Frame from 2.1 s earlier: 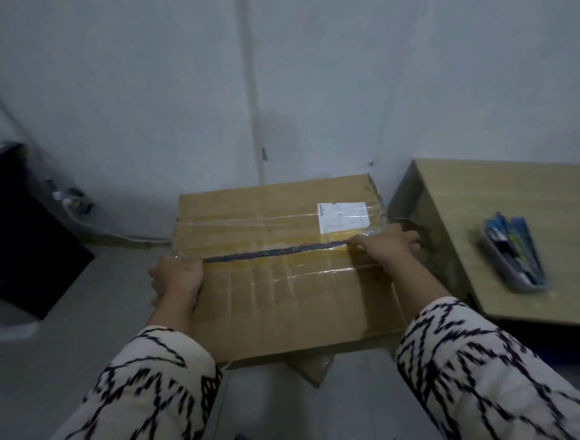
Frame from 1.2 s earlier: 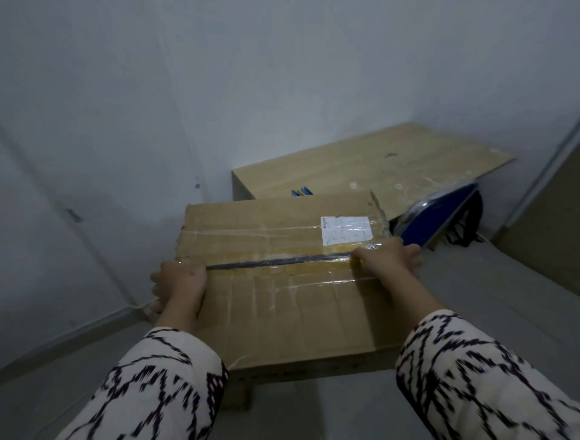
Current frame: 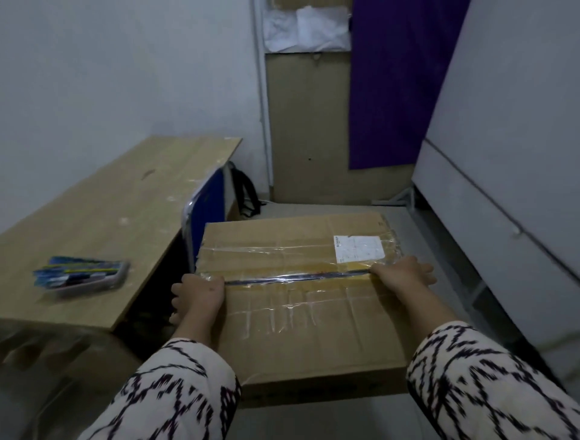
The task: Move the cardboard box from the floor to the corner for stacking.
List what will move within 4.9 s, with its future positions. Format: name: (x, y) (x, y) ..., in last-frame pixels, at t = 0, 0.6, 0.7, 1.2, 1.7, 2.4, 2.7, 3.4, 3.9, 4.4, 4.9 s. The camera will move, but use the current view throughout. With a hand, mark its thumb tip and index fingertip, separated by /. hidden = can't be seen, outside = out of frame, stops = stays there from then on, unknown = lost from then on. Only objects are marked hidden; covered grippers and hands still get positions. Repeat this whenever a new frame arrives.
large cardboard box with white label: (304, 304) (371, 236) (376, 232) (375, 194) (383, 169) (395, 153) (392, 165) (385, 200) (383, 204) (374, 207) (374, 207)
left hand: (216, 276)/(194, 283) (308, 209)/(291, 216) (315, 202)/(298, 208) (327, 166)/(317, 172) (342, 148)/(337, 153) (363, 136)/(356, 143) (362, 148)/(357, 154) (362, 188)/(358, 192) (369, 193)/(362, 197) (384, 157)/(377, 157) (383, 115)/(374, 116)
right hand: (368, 266)/(401, 264) (433, 211)/(463, 213) (436, 207)/(465, 211) (425, 171)/(448, 176) (425, 149)/(441, 154) (425, 133)/(434, 138) (419, 147)/(431, 152) (406, 188)/(415, 191) (401, 192)/(405, 194) (390, 155)/(394, 152) (384, 113)/(385, 109)

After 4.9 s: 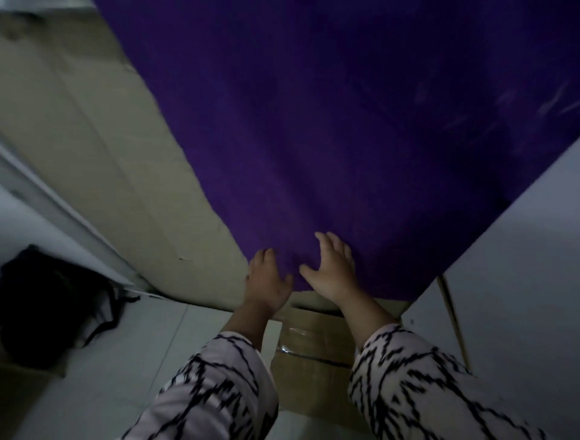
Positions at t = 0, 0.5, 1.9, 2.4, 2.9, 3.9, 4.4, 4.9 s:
left hand: (292, 273)/(275, 253) (41, 371)/(14, 342) unknown
right hand: (299, 262)/(316, 230) (66, 340)/(79, 278) unknown

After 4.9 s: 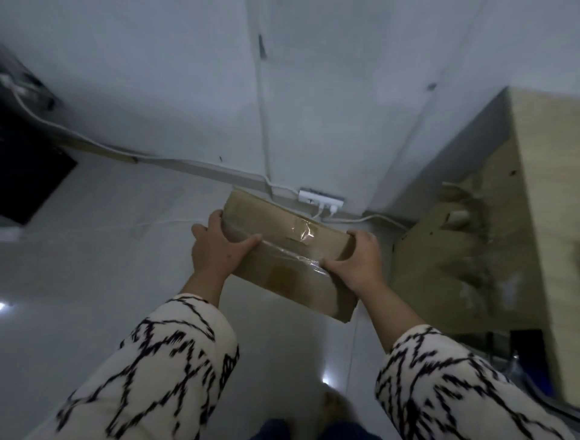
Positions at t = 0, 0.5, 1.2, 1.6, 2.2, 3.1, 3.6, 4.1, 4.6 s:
small taped cardboard box: (288, 255) (407, 214) hidden hidden hidden hidden hidden hidden hidden
left hand: (261, 232)/(224, 210) (345, 163)/(284, 135) outside unknown
right hand: (319, 260)/(343, 231) (475, 216)/outside unknown

